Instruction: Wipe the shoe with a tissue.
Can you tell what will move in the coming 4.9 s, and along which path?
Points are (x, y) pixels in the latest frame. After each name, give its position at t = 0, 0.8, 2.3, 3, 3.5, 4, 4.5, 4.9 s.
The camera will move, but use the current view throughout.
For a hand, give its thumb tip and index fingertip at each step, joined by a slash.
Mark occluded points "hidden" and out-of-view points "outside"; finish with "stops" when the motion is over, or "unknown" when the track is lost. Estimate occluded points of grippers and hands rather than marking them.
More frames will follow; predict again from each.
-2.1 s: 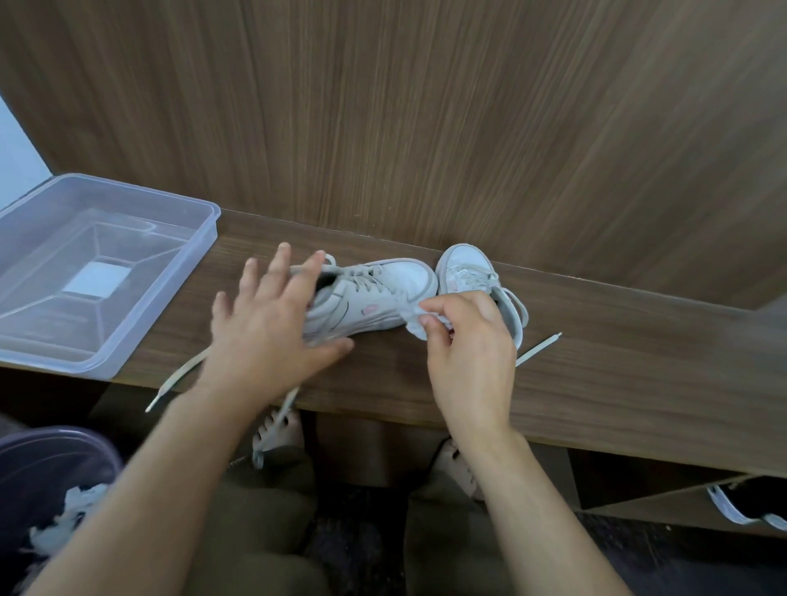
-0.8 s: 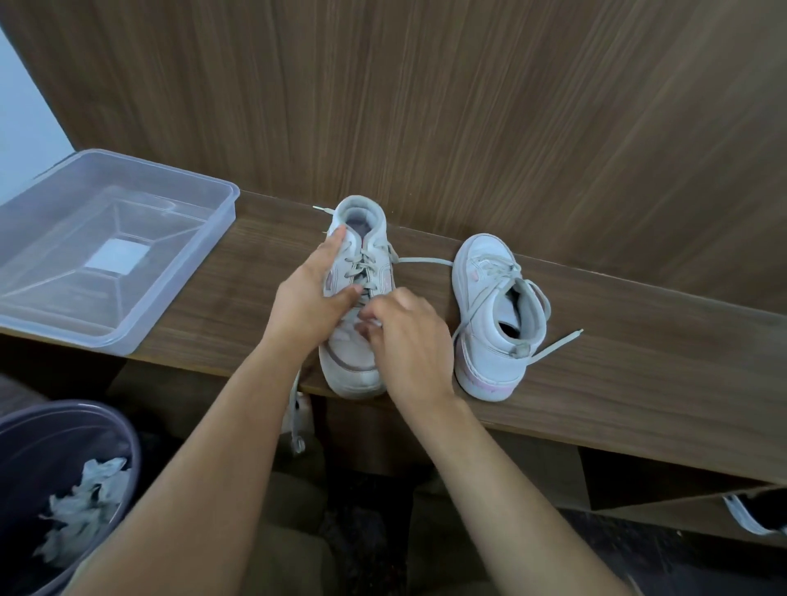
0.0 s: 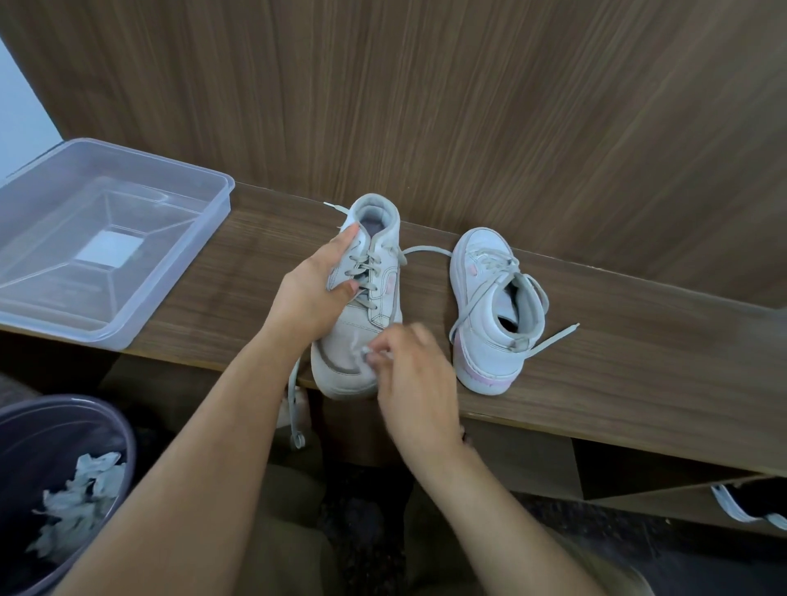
white sneaker with laces: (363, 292) (363, 285) (352, 273) (337, 291) (303, 287) (320, 290) (351, 300) (340, 314)
crumpled white tissue: (368, 353) (396, 324) (410, 216) (436, 259) (402, 307) (407, 320) (407, 337) (452, 278)
left hand: (357, 277)/(354, 219) (375, 364)/(325, 260) (345, 351)/(328, 258) (303, 340)/(318, 247) (365, 272)/(309, 227) (356, 306)/(326, 228) (346, 322)/(343, 234) (345, 300)/(344, 289)
right hand: (373, 346)/(372, 347) (400, 317)/(401, 313) (409, 230)/(401, 235) (444, 262)/(434, 258) (412, 308)/(403, 301) (411, 327)/(404, 325) (426, 323)/(412, 326) (456, 258)/(442, 240)

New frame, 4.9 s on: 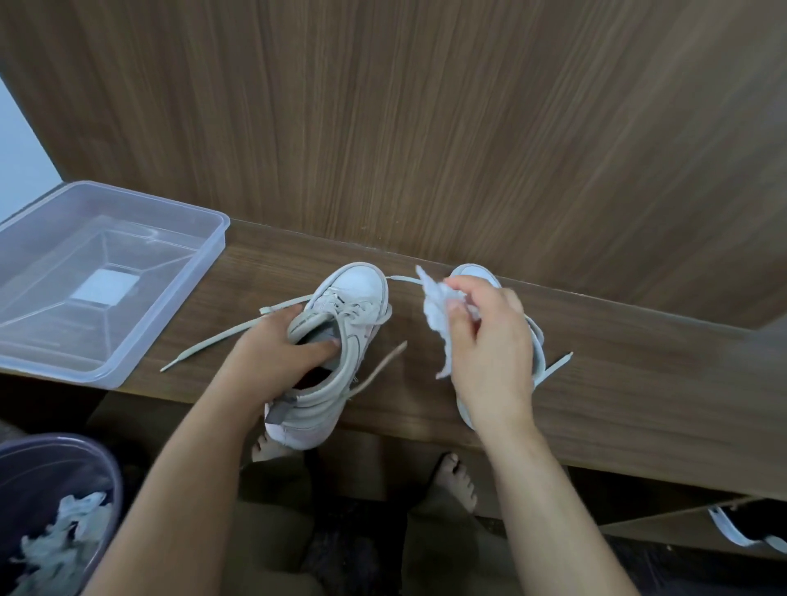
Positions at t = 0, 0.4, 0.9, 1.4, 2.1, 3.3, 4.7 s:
white sneaker with laces: (498, 338) (498, 338) (498, 338) (498, 338) (495, 353) (449, 359) (447, 353)
crumpled white tissue: (439, 312) (353, 276) (357, 274) (369, 266) (530, 330) (462, 326) (480, 329)
left hand: (337, 335)/(335, 324) (366, 349)/(315, 290) (365, 340)/(333, 303) (364, 339)/(341, 310) (517, 392)/(491, 285) (448, 415)/(429, 341) (470, 406)/(424, 314)
right hand: (442, 294)/(428, 277) (363, 270)/(357, 273) (380, 268)/(368, 271) (393, 270)/(384, 266) (555, 328)/(552, 328) (460, 324)/(455, 317) (481, 318)/(480, 311)

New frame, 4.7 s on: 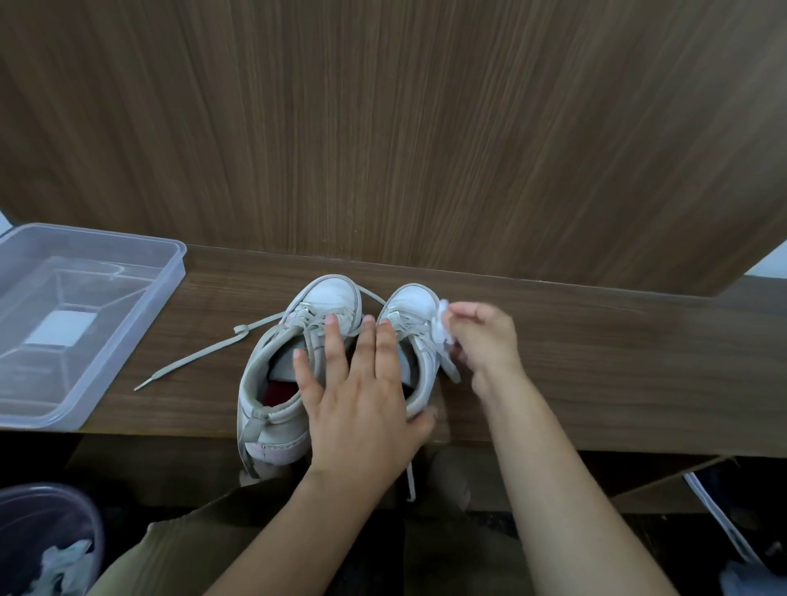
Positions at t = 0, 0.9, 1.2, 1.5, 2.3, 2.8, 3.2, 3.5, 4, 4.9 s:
white sneaker with laces: (295, 362) (295, 362) (295, 362) (295, 362) (295, 362) (316, 352) (297, 346) (283, 343) (266, 332) (259, 318)
white sneaker with laces: (409, 354) (396, 352) (395, 351) (396, 353) (391, 348) (384, 362) stops
crumpled white tissue: (441, 327) (405, 401) (426, 359) (407, 396) (372, 352) (360, 357) (304, 316) (274, 293) (255, 368) (247, 383)
left hand: (432, 403)/(380, 319) (413, 382)/(376, 299) (411, 400)/(379, 299) (410, 383)/(379, 298) (382, 414)/(333, 285) (335, 397)/(321, 313) unknown
right hand: (442, 316)/(440, 308) (409, 383)/(405, 379) (432, 357)/(423, 349) (410, 377)/(405, 373) (380, 354)/(372, 347) (357, 357)/(348, 346) unknown

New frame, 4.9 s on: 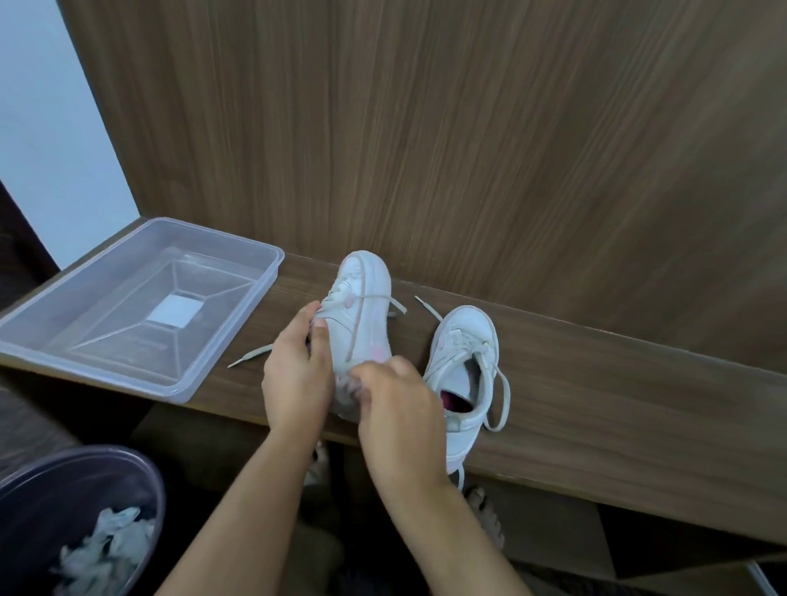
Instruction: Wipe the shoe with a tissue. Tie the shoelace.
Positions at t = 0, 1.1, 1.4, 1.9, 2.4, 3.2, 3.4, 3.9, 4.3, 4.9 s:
white sneaker with laces: (357, 329) (352, 329) (360, 329) (365, 326) (371, 325) (389, 345) (392, 350) (386, 358) (389, 379) (390, 368)
white sneaker with laces: (460, 383) (460, 383) (460, 383) (460, 383) (460, 383) (460, 383) (460, 383) (453, 392) (503, 402) (521, 401)
crumpled white tissue: (350, 387) (377, 361) (357, 245) (362, 253) (357, 238) (544, 385) (542, 386) (593, 396) stops
left hand: (312, 314)/(310, 296) (318, 314)/(303, 292) (357, 325)/(324, 301) (366, 324)/(343, 301) (373, 323)/(351, 299) (412, 356)/(398, 307) (418, 343)/(400, 307) (380, 353)/(372, 333) (375, 362)/(368, 352) (370, 361)/(356, 377)
right hand: (368, 386)/(349, 370) (405, 355)/(398, 368) (375, 259)/(363, 256) (373, 263)/(372, 266) (379, 243)/(371, 242) (555, 384)/(548, 376) (551, 383)/(559, 366) (427, 368)/(431, 335) (483, 384)/(474, 343) (527, 269)/(514, 261)

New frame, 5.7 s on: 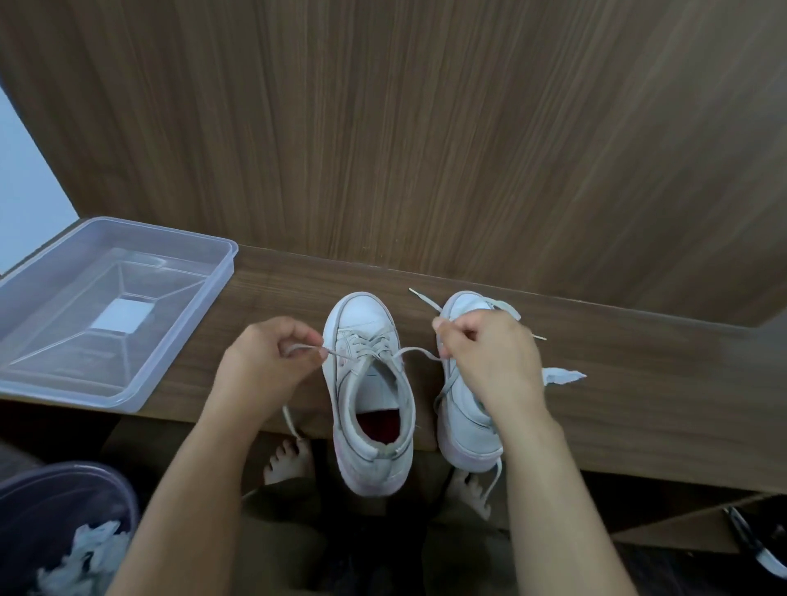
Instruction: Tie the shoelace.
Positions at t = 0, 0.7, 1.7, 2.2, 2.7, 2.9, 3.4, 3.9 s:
left hand: (324, 349)/(322, 345) (328, 286)/(314, 293) (340, 263)/(317, 224) (350, 304)/(352, 322) (367, 303)/(373, 299) (363, 298)/(374, 284) (386, 302)/(381, 290) (380, 294)/(377, 278)
right hand: (438, 316)/(441, 347) (406, 298)/(408, 285) (364, 296)/(365, 326) (396, 266)/(383, 283) (379, 306)/(383, 283) (367, 312)/(359, 297) (389, 292)/(369, 249) (386, 286)/(366, 277)

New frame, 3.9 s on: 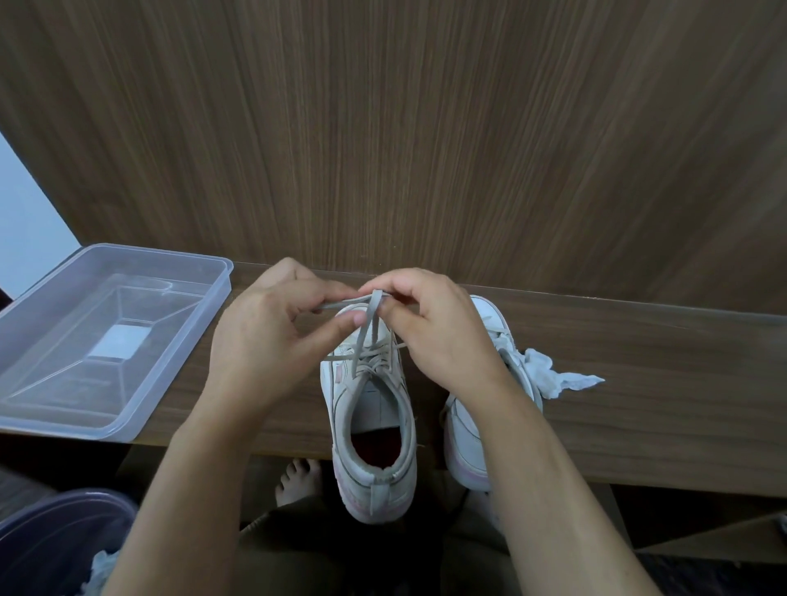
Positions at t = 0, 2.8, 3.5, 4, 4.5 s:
left hand: (365, 308)/(364, 290) (200, 305)/(209, 320) (357, 371)/(356, 370) (334, 337)/(334, 337) (384, 352)/(397, 339)
right hand: (375, 298)/(353, 289) (527, 270)/(515, 284) (423, 359)/(393, 353) (431, 368)/(449, 373) (374, 283)/(374, 311)

